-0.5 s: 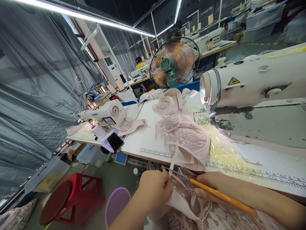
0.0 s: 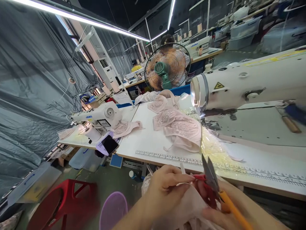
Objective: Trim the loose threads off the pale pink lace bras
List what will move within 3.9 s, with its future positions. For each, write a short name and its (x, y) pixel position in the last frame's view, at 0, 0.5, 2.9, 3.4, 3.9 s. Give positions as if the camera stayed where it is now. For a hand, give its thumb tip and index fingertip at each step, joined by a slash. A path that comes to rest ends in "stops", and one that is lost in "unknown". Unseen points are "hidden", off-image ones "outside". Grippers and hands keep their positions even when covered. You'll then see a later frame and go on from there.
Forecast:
orange and red handled scissors: (219, 193) (211, 185) (223, 210) outside outside
pale pink lace bra: (189, 210) (194, 201) (188, 215) (214, 218) (238, 219)
left hand: (188, 185)/(197, 182) (177, 177)/(174, 163) (173, 184)/(169, 191) (193, 190)/(189, 189) (210, 181)/(210, 171)
right hand: (197, 203)/(205, 202) (194, 182)/(206, 190) (198, 196)/(212, 206) (240, 217)/(237, 215) (265, 211)/outside

